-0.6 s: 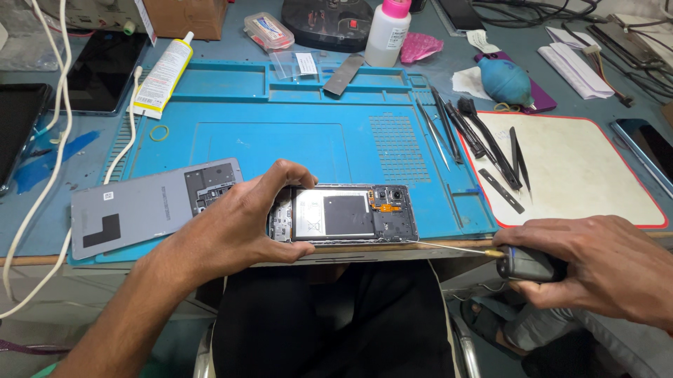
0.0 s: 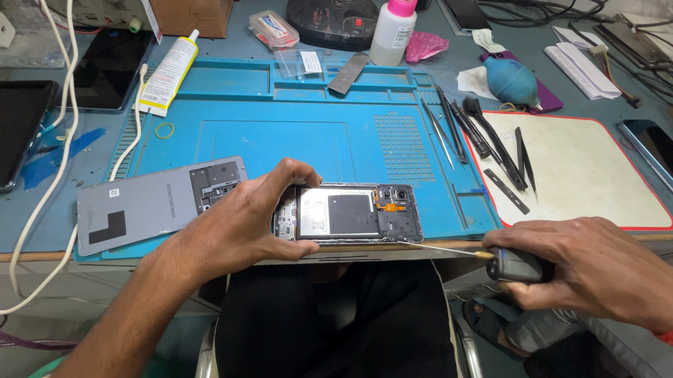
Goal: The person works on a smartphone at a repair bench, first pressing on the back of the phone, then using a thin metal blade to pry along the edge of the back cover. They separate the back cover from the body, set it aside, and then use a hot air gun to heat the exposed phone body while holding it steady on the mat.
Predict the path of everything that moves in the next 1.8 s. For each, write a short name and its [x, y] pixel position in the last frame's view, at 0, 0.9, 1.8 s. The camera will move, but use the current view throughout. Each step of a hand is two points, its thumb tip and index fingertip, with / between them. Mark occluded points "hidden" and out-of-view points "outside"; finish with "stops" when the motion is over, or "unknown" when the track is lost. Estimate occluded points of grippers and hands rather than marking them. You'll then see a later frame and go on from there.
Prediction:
black electric glue remover tool with thin metal rod: [514, 265] [509, 279] [501, 293]
right hand: [504, 293]/[487, 240] [499, 301]/[488, 248] [485, 314]/[492, 264]

